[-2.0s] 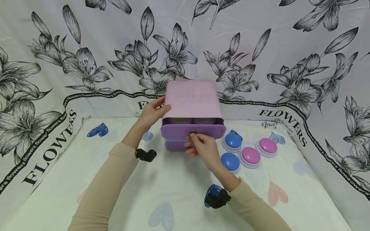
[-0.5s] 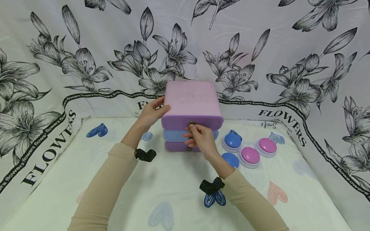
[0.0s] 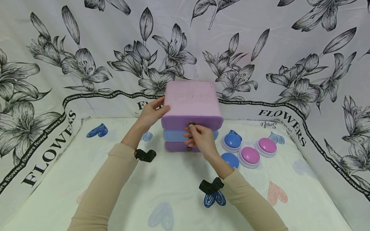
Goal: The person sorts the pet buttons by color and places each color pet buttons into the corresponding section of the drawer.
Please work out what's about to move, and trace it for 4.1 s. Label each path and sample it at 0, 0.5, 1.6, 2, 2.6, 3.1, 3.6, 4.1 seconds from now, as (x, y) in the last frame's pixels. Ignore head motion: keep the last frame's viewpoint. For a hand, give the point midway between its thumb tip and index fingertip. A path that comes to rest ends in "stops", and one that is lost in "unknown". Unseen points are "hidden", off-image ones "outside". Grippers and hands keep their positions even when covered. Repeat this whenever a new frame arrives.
right hand: (183, 127) (187, 133) (187, 143) (183, 142) (182, 142) (182, 143) (182, 144) (184, 146)

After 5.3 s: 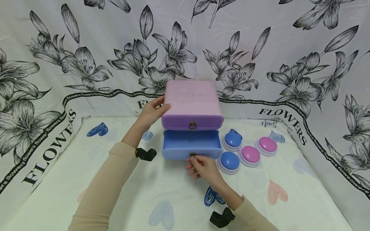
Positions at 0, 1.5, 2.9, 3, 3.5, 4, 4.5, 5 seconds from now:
light blue drawer: (192, 145) (191, 154) (192, 156) stops
right hand: (184, 161) (183, 182) (184, 190) (184, 190) (193, 190) (211, 192) (230, 172) (229, 159)

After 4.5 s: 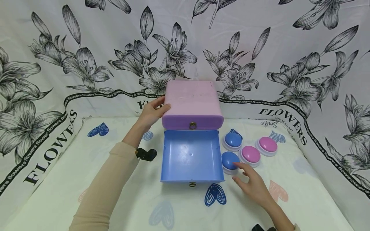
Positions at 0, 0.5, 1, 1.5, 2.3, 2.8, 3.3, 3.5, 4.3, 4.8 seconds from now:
blue pet button: (230, 162) (230, 162) (230, 161) (230, 161) (233, 155) (234, 147) (227, 146) (221, 148) (193, 150) (184, 153)
right hand: (230, 172) (229, 159) (227, 159) (227, 160) (230, 153) (233, 148) (225, 145) (218, 147) (190, 149) (180, 151)

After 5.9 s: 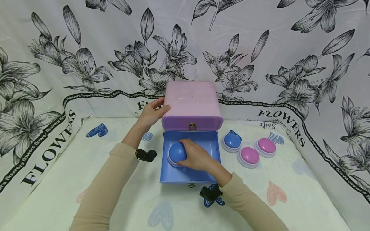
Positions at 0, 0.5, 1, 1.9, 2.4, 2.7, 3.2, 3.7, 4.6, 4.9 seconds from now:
right hand: (174, 153) (174, 153) (174, 151) (210, 139) (226, 134) (226, 133) (227, 137) (229, 139) (230, 139) (232, 137)

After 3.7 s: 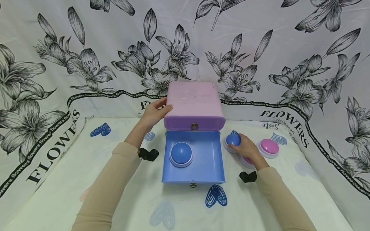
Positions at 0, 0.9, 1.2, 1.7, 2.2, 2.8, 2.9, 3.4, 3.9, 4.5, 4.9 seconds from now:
blue pet button: (233, 141) (234, 141) (237, 139) (238, 140) (236, 141) (220, 148) (218, 150) (206, 158) (204, 162) stops
right hand: (232, 139) (232, 139) (235, 138) (237, 138) (234, 139) (217, 148) (214, 150) (202, 158) (200, 162) stops

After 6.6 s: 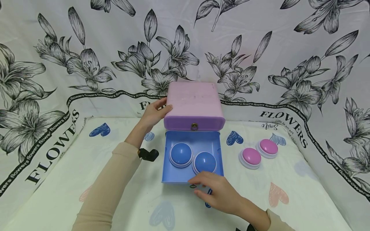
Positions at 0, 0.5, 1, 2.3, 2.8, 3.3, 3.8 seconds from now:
right hand: (187, 189) (183, 207) (186, 199) (186, 192) (186, 191) (187, 181) (186, 176)

